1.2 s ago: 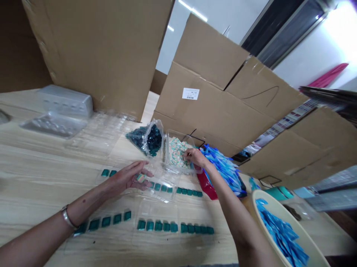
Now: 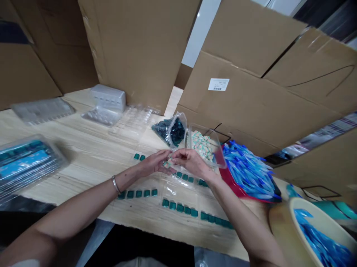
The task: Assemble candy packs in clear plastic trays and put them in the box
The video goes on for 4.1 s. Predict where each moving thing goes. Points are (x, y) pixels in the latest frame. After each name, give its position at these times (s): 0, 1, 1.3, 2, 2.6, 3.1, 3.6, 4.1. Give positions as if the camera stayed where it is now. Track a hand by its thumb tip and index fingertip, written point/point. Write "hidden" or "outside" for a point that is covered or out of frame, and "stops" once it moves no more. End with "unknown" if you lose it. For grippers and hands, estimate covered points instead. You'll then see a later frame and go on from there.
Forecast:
clear plastic tray: (177, 170) (176, 169) (186, 169) (186, 177) (188, 172) (188, 173) (188, 174) (191, 175)
left hand: (169, 152)/(176, 154) (168, 153)/(175, 154) (172, 155)/(175, 152) (173, 157)/(176, 155) (174, 158)/(175, 155) unknown
right hand: (172, 160)/(171, 161) (171, 163)/(171, 166) (204, 144)/(200, 142) (235, 166)/(232, 162) (271, 187)/(265, 181) (315, 239)/(320, 237) unknown

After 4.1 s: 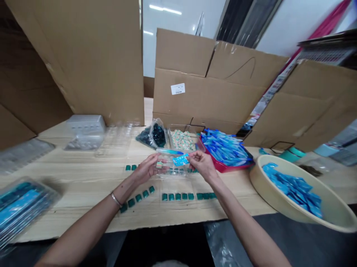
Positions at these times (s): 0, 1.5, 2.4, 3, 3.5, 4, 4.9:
clear plastic tray: (172, 163) (68, 242) (81, 245) outside outside outside outside
small white and green candies: (159, 165) outside (69, 266) outside hidden hidden hidden
blue pen-shaped candy tube: (172, 153) (61, 229) (72, 231) outside hidden hidden hidden
blue candy sachet: (181, 159) (83, 233) (97, 237) (7, 229) outside (3, 209) (3, 209)
clear lid with green candies: (138, 198) (133, 216) (87, 226) outside outside outside outside
left hand: (158, 158)/(162, 154) (40, 264)/(47, 252) (63, 254)/(70, 247) outside unknown
right hand: (186, 156)/(189, 158) (138, 234)/(134, 236) (88, 210)/(88, 203) (26, 186)/(36, 177) (14, 185)/(24, 183) (139, 155)/(141, 159) (183, 178)/(179, 172)

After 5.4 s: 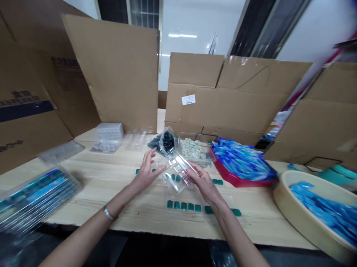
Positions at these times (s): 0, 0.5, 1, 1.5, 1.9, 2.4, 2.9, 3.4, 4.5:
left hand: (164, 167)/(158, 150) (171, 164)/(171, 163) (168, 168)/(171, 166) stops
right hand: (187, 170)/(184, 163) (206, 150)/(203, 149) (196, 151)/(194, 149) (196, 158)/(195, 156) (198, 160)/(195, 159) (192, 157)/(190, 158) (191, 156)/(191, 155) (191, 158)/(189, 158) (188, 155)/(189, 155)

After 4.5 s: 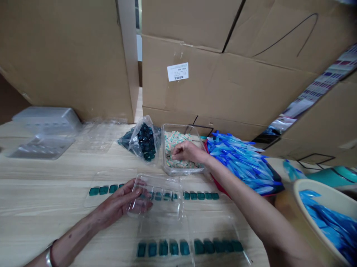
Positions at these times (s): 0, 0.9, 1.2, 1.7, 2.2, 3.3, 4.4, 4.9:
clear plastic tray: (156, 197) (156, 196) (157, 196) (155, 197) (153, 199) (153, 208) (158, 209) (156, 208)
small white and green candies: hidden hidden hidden (171, 157) (175, 151) (138, 206) (138, 211) (138, 210)
right hand: (173, 160)/(175, 159) (179, 158)/(178, 155) (171, 166)/(169, 162) (174, 162)/(174, 159) (177, 153)/(175, 148) (136, 214)/(143, 202) (218, 160)/(214, 157) (244, 166)/(240, 164)

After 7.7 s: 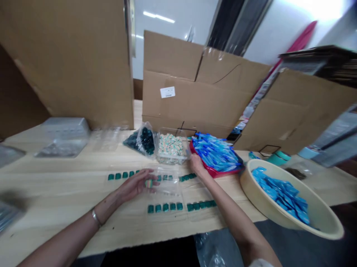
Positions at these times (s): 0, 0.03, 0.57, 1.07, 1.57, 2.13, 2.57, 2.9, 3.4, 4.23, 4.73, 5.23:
clear plastic tray: (162, 180) (163, 181) (165, 185) (158, 183) (159, 182) (165, 181) (147, 161) (83, 192) (72, 225) (115, 204) (79, 216) (43, 228)
small white and green candies: (149, 183) (149, 183) (147, 186) (153, 185) (154, 185) (147, 186) (122, 177) (31, 238) outside outside outside hidden
blue pen-shaped candy tube: (191, 154) (192, 157) (176, 171) (160, 170) (160, 170) (162, 169) (145, 151) (70, 182) (51, 218) (98, 199) (52, 216) (23, 229)
blue candy sachet: hidden hidden hidden hidden (273, 184) (169, 184) (150, 167) (87, 198) (68, 235) (109, 218) (68, 230) hidden
clear lid with green candies: (125, 175) (125, 175) (125, 175) (125, 175) (125, 175) (125, 175) (125, 175) (125, 175) (120, 172) (101, 205) (56, 223) hidden
left hand: (149, 173)/(154, 172) (148, 173)/(154, 172) (148, 173)/(155, 172) (151, 176)/(154, 172) (152, 177)/(155, 172) (148, 173)/(155, 172) (125, 161)/(132, 158) (36, 212)/(47, 201) (8, 266)/(20, 249) (58, 233)/(75, 218) outside unknown
right hand: (193, 159)/(189, 161) (195, 161)/(191, 163) (193, 174)/(190, 168) (255, 169)/(253, 168) (278, 167)/(276, 170) (174, 181)/(171, 181) (180, 168)/(178, 168) (134, 190)/(131, 192) (128, 178)/(123, 181) (107, 192)/(112, 178) (70, 208)/(77, 195) (106, 171)/(109, 173)

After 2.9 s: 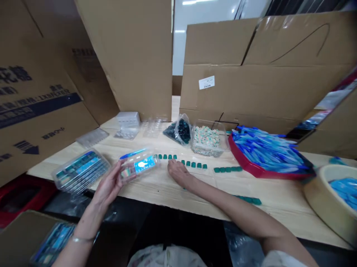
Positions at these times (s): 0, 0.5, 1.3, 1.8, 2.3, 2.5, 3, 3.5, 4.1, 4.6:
clear plastic tray: (138, 164) (133, 183) (158, 178) (136, 179) (119, 180) (112, 180) stops
small white and green candies: (126, 173) (111, 199) (130, 193) (109, 199) hidden hidden hidden hidden (119, 191) hidden
blue pen-shaped candy tube: (133, 154) (125, 174) (148, 169) (125, 172) (113, 175) (108, 176) stops
blue candy sachet: (144, 165) (135, 184) (157, 182) (134, 181) hidden hidden hidden (125, 176) stops
clear lid with green candies: (165, 156) (162, 153) (151, 173) (128, 176) hidden hidden hidden (116, 175) stops
clear plastic tray: hidden hidden hidden hidden hidden hidden (157, 124) (200, 145) (207, 147) (205, 162)
left hand: (123, 164)/(127, 160) (113, 187)/(116, 182) (131, 179)/(138, 175) (110, 186)/(114, 195) unknown
right hand: (173, 168)/(171, 170) (169, 158)/(165, 160) (157, 163)/(159, 154) (135, 168)/(138, 163) (154, 150)/(155, 152) (169, 151)/(170, 155) (206, 173)/(203, 177) (220, 145)/(223, 137) (247, 158)/(248, 150) (223, 138)/(219, 139)

